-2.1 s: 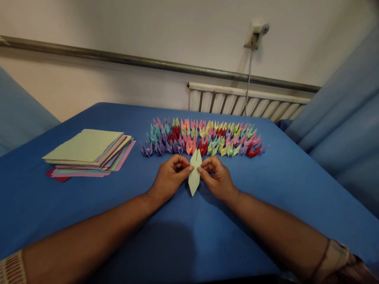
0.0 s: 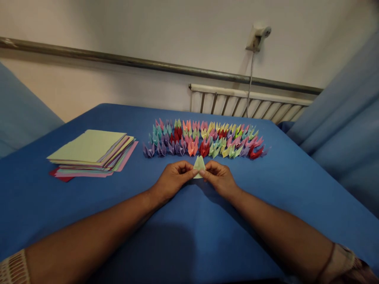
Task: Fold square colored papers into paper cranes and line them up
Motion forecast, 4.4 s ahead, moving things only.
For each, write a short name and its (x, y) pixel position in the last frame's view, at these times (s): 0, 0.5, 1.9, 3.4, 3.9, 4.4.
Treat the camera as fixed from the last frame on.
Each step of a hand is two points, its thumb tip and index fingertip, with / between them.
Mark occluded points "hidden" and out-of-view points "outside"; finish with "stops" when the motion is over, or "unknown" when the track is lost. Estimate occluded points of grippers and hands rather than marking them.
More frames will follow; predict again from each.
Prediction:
left hand: (200, 172)/(195, 174) (201, 173)/(195, 177) (201, 173)/(198, 174) (200, 175)/(197, 172) (201, 166)/(198, 168) (204, 164)/(196, 166)

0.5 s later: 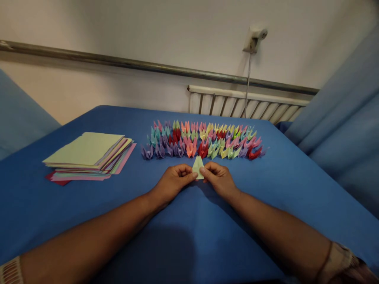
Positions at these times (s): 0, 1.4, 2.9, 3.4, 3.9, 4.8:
left hand: (200, 175)/(194, 178) (200, 175)/(197, 175) (199, 176)/(196, 174) (200, 167)/(197, 169) (203, 165)/(195, 168) (203, 168)/(200, 167)
right hand: (200, 168)/(203, 177) (201, 171)/(203, 173) (195, 176)/(201, 179) (196, 170)/(198, 173) (198, 168)/(201, 174) (205, 167)/(205, 167)

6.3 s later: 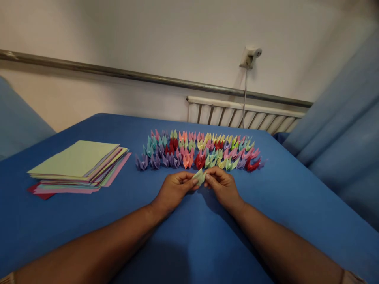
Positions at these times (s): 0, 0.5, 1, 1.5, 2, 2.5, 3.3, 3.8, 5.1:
pale green folded paper crane: (199, 178) (199, 180) (198, 179) (199, 181) (199, 183) (203, 190) (198, 181) stops
left hand: (201, 181)/(200, 180) (201, 183)/(201, 183) (203, 183)/(199, 181) (198, 184)/(200, 183) (201, 187)/(203, 187) (207, 194)/(202, 195) (204, 181)/(203, 182) (207, 183)/(201, 187) (205, 180)/(204, 186)
right hand: (205, 175)/(204, 177) (203, 179)/(204, 182) (205, 180)/(204, 181) (207, 179)/(201, 184) (203, 183)/(199, 185) (207, 176)/(207, 179) (203, 179)/(205, 182) (202, 181)/(206, 183) (204, 181)/(203, 173)

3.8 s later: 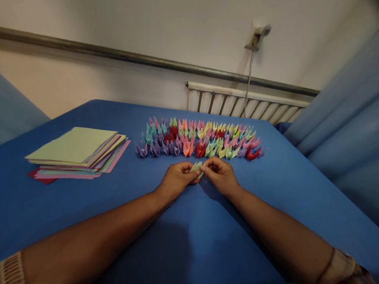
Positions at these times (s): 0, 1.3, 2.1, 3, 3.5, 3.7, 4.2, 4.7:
right hand: (201, 168)/(204, 171) (203, 168)/(201, 161) (207, 169)/(201, 169) (206, 169)/(204, 170) (205, 170)/(201, 170) (206, 169)/(201, 169) (206, 170)/(203, 170) (206, 168)/(204, 172)

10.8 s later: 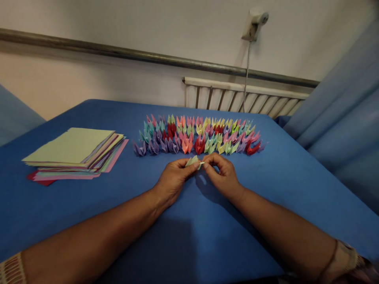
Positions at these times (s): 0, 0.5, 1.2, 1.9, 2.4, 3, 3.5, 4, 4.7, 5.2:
left hand: (202, 164)/(201, 164) (201, 164)/(202, 164) (202, 166)/(202, 165) (200, 164)/(198, 165) (199, 162)/(200, 163) (201, 165)/(199, 161) (200, 161)/(199, 165) (199, 163)/(197, 165) (195, 157)/(196, 159) (197, 160)/(195, 161)
right hand: (205, 165)/(204, 168) (202, 162)/(203, 168) (200, 168)/(201, 171) (201, 168)/(198, 169) (199, 170)/(197, 168) (202, 166)/(202, 169) (200, 169)/(200, 172) (199, 169)/(200, 172) (193, 169)/(197, 171) (194, 167)/(197, 167)

